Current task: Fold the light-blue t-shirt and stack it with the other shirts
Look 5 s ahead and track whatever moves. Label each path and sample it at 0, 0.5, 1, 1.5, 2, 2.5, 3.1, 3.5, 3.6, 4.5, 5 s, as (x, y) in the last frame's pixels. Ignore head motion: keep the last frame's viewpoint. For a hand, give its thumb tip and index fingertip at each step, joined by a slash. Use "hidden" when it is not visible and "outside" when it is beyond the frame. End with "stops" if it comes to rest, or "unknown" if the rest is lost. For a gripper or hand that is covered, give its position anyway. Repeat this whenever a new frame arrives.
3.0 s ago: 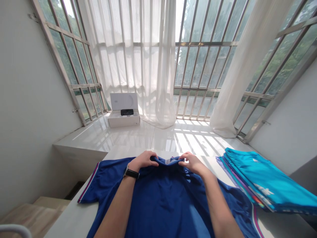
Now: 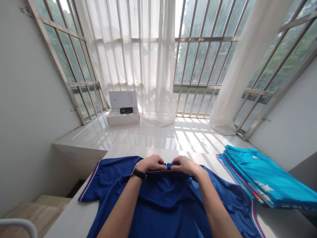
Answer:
left hand: (167, 169)/(162, 171) (168, 171)/(167, 172) (168, 173)/(168, 171) (167, 176)/(167, 175) (167, 176)/(167, 174) (170, 174)/(163, 174) (172, 166)/(169, 169) (170, 160)/(163, 164) (169, 156)/(163, 161) (159, 160)/(156, 159) (149, 167)/(149, 159)
right hand: (172, 168)/(173, 169) (174, 167)/(174, 169) (176, 172)/(172, 171) (176, 173)/(172, 171) (176, 172)/(172, 172) (174, 170)/(171, 169) (174, 165)/(175, 169) (173, 156)/(173, 155) (174, 151)/(173, 151) (178, 153)/(183, 161) (179, 153)/(181, 159)

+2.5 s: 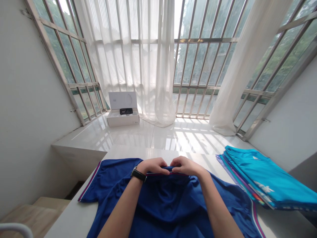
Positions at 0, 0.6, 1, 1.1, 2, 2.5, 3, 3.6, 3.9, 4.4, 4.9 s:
dark blue polo shirt with striped trim: (167, 201) (168, 200) (167, 199) (167, 198) (166, 199) (164, 198) (162, 198) (156, 212) (155, 217) (156, 217) (161, 221)
left hand: (170, 175)/(162, 175) (172, 167)/(169, 170) (169, 161)/(163, 165) (168, 157)/(163, 162) (159, 161)/(156, 160) (148, 168)/(148, 160) (145, 156)/(142, 155) (133, 163)/(130, 155) (123, 176)/(119, 165) (122, 178)/(114, 166) (148, 168)/(140, 157)
right hand: (173, 171)/(171, 170) (174, 166)/(175, 170) (172, 157)/(173, 156) (174, 152)/(173, 152) (178, 154)/(183, 162) (179, 153)/(181, 160) (180, 147)/(179, 145) (178, 188)/(176, 175) (188, 179)/(184, 169) (193, 179)/(199, 169) (192, 179)/(199, 170)

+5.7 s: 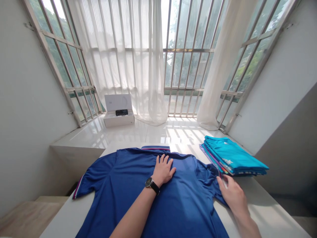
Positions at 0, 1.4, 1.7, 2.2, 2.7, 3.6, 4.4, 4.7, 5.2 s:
dark blue polo shirt with striped trim: (156, 193) (157, 196) (157, 196) (158, 196) (145, 191) (142, 190) (143, 190) (143, 188) (142, 187)
left hand: (176, 167)/(173, 159) (176, 168)/(173, 159) (176, 168)/(173, 160) (177, 169)/(176, 161) (173, 158)/(176, 158) (178, 168)/(181, 158) (176, 170)/(175, 155) stops
right hand: (219, 176)/(222, 175) (223, 176)/(225, 168) (225, 183)/(223, 180) (224, 179)/(231, 173) (180, 166)/(183, 150) (186, 159)/(185, 158) (189, 154)/(193, 159) (191, 154)/(192, 156) (185, 158)/(185, 160)

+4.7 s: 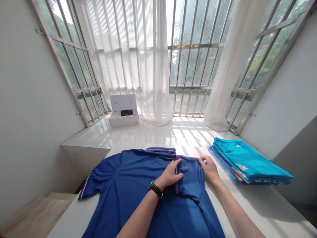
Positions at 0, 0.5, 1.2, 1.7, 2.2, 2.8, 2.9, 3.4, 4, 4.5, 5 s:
dark blue polo shirt with striped trim: (148, 192) (147, 191) (147, 191) (147, 192) (147, 191) (148, 194) (146, 196) (159, 210) (153, 210) (160, 193) (166, 189)
left hand: (182, 176)/(183, 159) (182, 176)/(181, 159) (181, 176)/(182, 160) (181, 176)/(183, 160) (181, 176)/(182, 159) (181, 175)/(182, 158) (181, 174)/(183, 158) (182, 171)/(180, 154) (150, 165)/(151, 157) (157, 161)/(155, 153) (162, 161)/(157, 152)
right hand: (198, 157)/(200, 160) (192, 162)/(192, 164) (188, 167)/(187, 167) (188, 168)/(186, 167) (188, 168)/(187, 168) (185, 169)/(184, 164) (187, 171)/(186, 164) (211, 229)/(215, 214) (196, 188)/(197, 177) (179, 164)/(183, 155) (183, 160)/(185, 152)

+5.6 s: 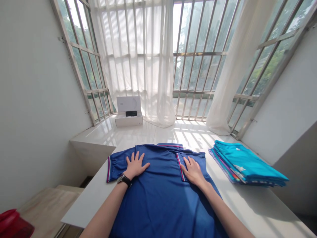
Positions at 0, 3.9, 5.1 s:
dark blue polo shirt with striped trim: (162, 188) (160, 185) (156, 177)
left hand: (149, 163)/(143, 154) (198, 180)/(201, 170) (182, 153)/(182, 154)
right hand: (181, 164)/(184, 158) (212, 202)/(210, 196) (194, 162)/(191, 152)

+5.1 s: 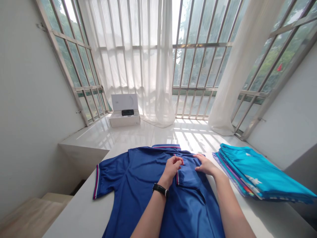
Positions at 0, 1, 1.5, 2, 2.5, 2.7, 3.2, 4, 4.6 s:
dark blue polo shirt with striped trim: (153, 188) (153, 189) (154, 191) (153, 190) (154, 191) (154, 190) (151, 190) (150, 190) (160, 192)
left hand: (183, 161)/(183, 161) (182, 164)/(182, 159) (182, 167)/(175, 152) (182, 168)/(182, 159) (183, 166)/(174, 152) (185, 166)/(180, 157) (180, 157)/(181, 155) (171, 158)/(172, 158) (178, 172)/(169, 150)
right hand: (197, 168)/(192, 156) (193, 162)/(190, 158) (194, 161)/(191, 161) (190, 161)/(187, 156) (195, 159)/(190, 159) (193, 157)/(191, 158) (194, 159)/(191, 158) (197, 153)/(196, 153) (189, 157)/(190, 151)

